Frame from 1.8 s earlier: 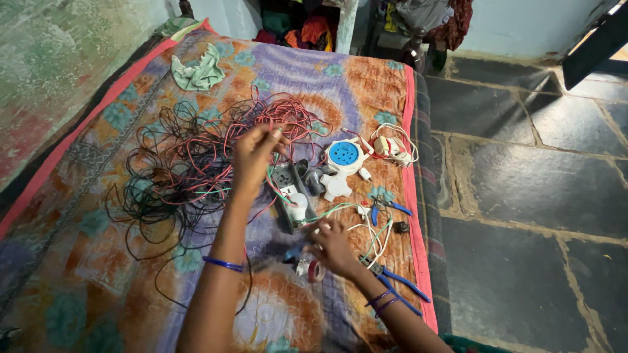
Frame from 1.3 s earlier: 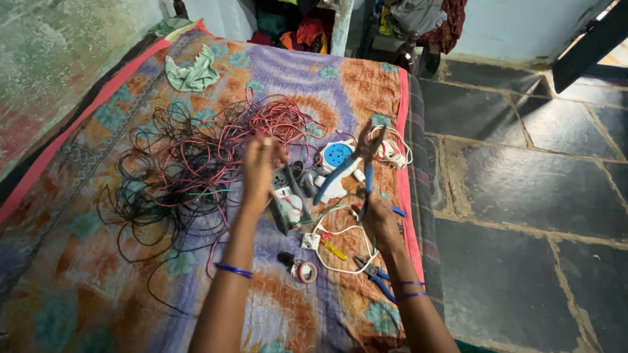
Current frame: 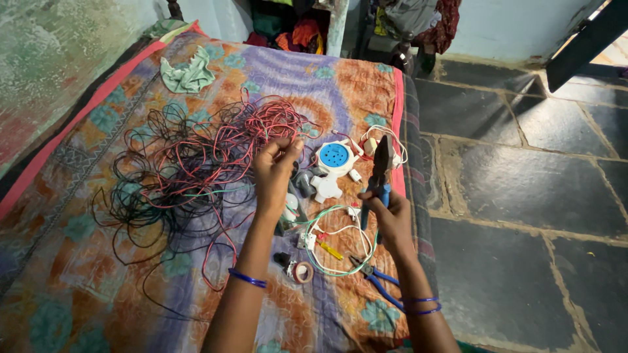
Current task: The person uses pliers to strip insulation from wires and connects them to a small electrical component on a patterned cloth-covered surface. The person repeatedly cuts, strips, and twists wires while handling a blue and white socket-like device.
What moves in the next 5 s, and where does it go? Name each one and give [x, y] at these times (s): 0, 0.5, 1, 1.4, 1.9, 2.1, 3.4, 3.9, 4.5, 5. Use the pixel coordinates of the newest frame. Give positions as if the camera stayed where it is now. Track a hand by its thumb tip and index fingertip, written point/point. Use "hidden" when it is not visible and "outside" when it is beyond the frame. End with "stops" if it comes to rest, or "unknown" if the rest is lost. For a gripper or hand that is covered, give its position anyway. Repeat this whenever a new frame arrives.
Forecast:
large blue-handled combination pliers: [379, 186] [378, 181] [388, 176] [384, 179] [382, 183] [381, 183] [377, 184] [361, 195] [347, 218] [367, 185]
green and red wire pair: [294, 141] [300, 139] [313, 154] [312, 156] [316, 162] [316, 161] [322, 149] [315, 144] [270, 128] [294, 128]
left hand: [299, 142]/[298, 149] [301, 137]/[308, 143] [322, 161]/[321, 162] [323, 164]/[321, 166] [327, 169]/[323, 170] [325, 169]/[323, 170] [327, 153]/[328, 162] [321, 152]/[321, 161] [255, 126]/[264, 125] [297, 129]/[298, 141]
right hand: [371, 198]/[366, 195] [369, 194]/[376, 182] [383, 190]/[382, 180] [387, 194]/[380, 179] [386, 196]/[378, 182] [384, 195]/[377, 184] [383, 197]/[383, 192] [361, 207]/[364, 202] [350, 241]/[345, 239] [361, 204]/[365, 188]

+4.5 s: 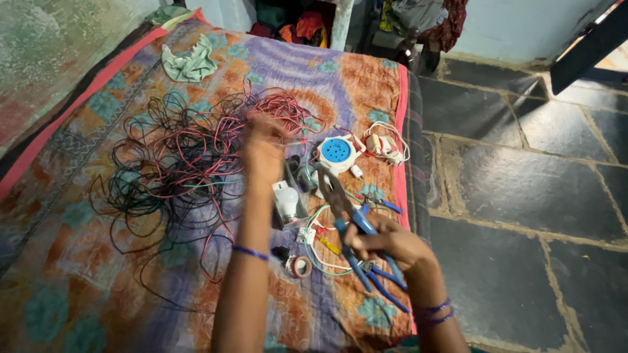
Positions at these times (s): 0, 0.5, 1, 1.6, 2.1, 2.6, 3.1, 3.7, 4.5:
large blue-handled combination pliers: [350, 218] [371, 186] [375, 182] [379, 183] [378, 187] [367, 204] [350, 212] [355, 209] [378, 182]
green and red wire pair: [275, 124] [300, 125] [318, 136] [319, 137] [321, 133] [323, 135] [316, 133] [275, 115] [318, 137]
left hand: [260, 121]/[269, 121] [303, 126]/[303, 138] [329, 140]/[324, 155] [333, 142]/[328, 158] [334, 140]/[329, 157] [330, 146]/[333, 152] [318, 142]/[324, 146] [264, 115]/[273, 119] [333, 139]/[326, 159]
right hand: [352, 241]/[347, 239] [365, 204]/[369, 188] [376, 202]/[373, 183] [381, 198]/[378, 184] [378, 201]/[380, 186] [357, 224]/[363, 217] [357, 226]/[358, 235] [350, 233]/[346, 236] [373, 201]/[377, 185]

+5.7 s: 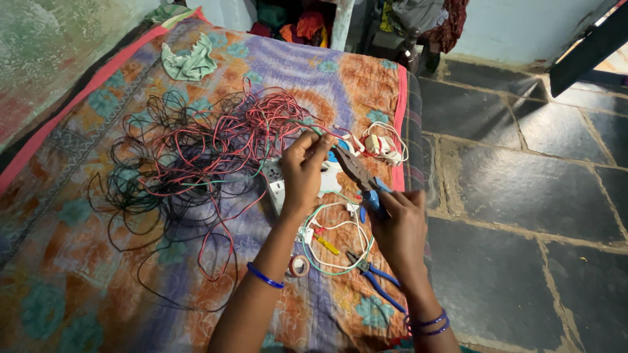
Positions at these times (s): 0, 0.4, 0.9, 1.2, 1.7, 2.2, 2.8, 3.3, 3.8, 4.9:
large blue-handled combination pliers: [373, 190] [354, 209] [356, 196] [369, 183] [369, 181] [370, 183] [362, 193] [364, 188] [353, 208] [364, 198]
green and red wire pair: [319, 131] [317, 134] [286, 129] [308, 133] [314, 138] [313, 136] [314, 130] [312, 136] [313, 142] [304, 155]
left hand: [329, 137]/[330, 151] [321, 141]/[329, 150] [275, 125]/[282, 131] [306, 132]/[309, 139] [327, 140]/[326, 155] [325, 137]/[325, 151] [321, 136]/[326, 144] [324, 140]/[326, 150] [315, 147]/[322, 150] [293, 148]/[303, 146]
right hand: [367, 205]/[372, 196] [352, 229]/[351, 231] [351, 214]/[345, 213] [361, 204]/[368, 186] [365, 197]/[368, 184] [374, 200]/[373, 183] [357, 205]/[364, 197] [364, 202]/[368, 193] [348, 228]/[344, 223] [357, 218]/[358, 212]

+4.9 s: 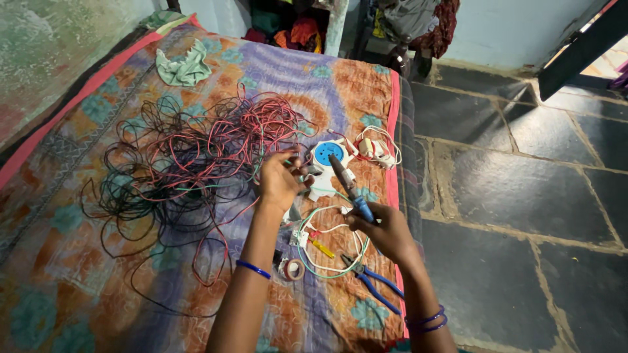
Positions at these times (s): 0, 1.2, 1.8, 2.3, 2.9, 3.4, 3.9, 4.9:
large blue-handled combination pliers: [357, 201] [365, 189] [365, 185] [367, 188] [365, 189] [358, 201] [357, 211] [369, 185]
green and red wire pair: [297, 159] [309, 161] [309, 162] [310, 161] [303, 154] [301, 151] [251, 135] [304, 152]
left hand: [286, 152]/[297, 150] [298, 148]/[315, 152] [303, 147]/[324, 153] [304, 146]/[324, 156] [318, 153]/[317, 163] [318, 155]/[317, 163] [252, 126]/[257, 135] [323, 150]/[318, 164]
right hand: [351, 221]/[352, 215] [360, 204]/[365, 192] [369, 204]/[369, 190] [372, 204]/[369, 190] [369, 204]/[368, 190] [354, 217]/[358, 204] [351, 230]/[353, 228] [371, 201]/[369, 188]

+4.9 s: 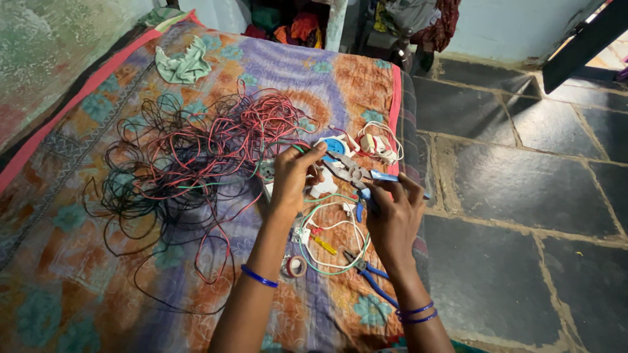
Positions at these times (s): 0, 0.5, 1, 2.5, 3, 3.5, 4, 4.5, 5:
large blue-handled combination pliers: [369, 180] [366, 182] [362, 187] [366, 196] [360, 178] [364, 178] [361, 181] [355, 198] [363, 210]
green and red wire pair: [303, 148] [301, 144] [299, 143] [217, 128] [291, 137] [297, 141] [295, 141] [297, 142] [226, 135]
left hand: [322, 146]/[317, 160] [321, 143]/[314, 158] [317, 141]/[314, 156] [230, 123]/[234, 135] [311, 136]/[308, 151] [322, 141]/[310, 157] [319, 141]/[308, 158] [319, 145]/[311, 157] [243, 130]/[245, 137]
right hand: [371, 196]/[368, 184] [372, 200]/[369, 184] [366, 199]/[368, 190] [360, 220]/[358, 211] [363, 193]/[361, 180] [370, 197]/[366, 178] [368, 198]/[367, 185] [348, 213]/[351, 200] [361, 230]/[356, 223]

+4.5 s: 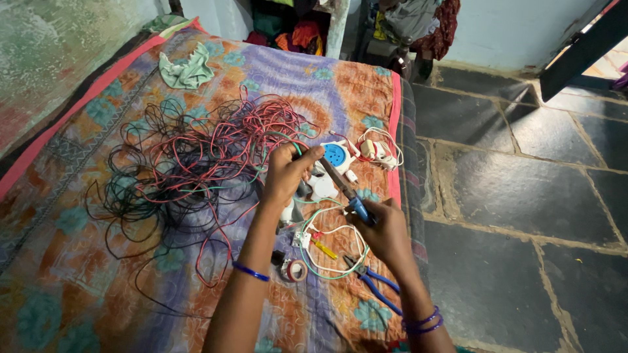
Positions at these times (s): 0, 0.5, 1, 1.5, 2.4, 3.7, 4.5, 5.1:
large blue-handled combination pliers: [356, 203] [363, 215] [354, 218] [342, 252] [340, 245] stops
green and red wire pair: [299, 148] [229, 140] [281, 157] [302, 169] [332, 182] [336, 183] [322, 173] [341, 181]
left hand: [320, 150]/[313, 162] [246, 135]/[248, 142] [295, 156]/[297, 165] [314, 169]/[319, 175] [348, 187]/[347, 193] [352, 189]/[352, 193] [337, 175]/[337, 182] [354, 182]/[352, 192]
right hand: [349, 218]/[352, 205] [361, 235]/[357, 228] [352, 232]/[355, 237] [334, 259]/[342, 251] [354, 196]/[355, 190] [355, 196]/[357, 194] [351, 198]/[352, 196] [357, 194]/[350, 200]

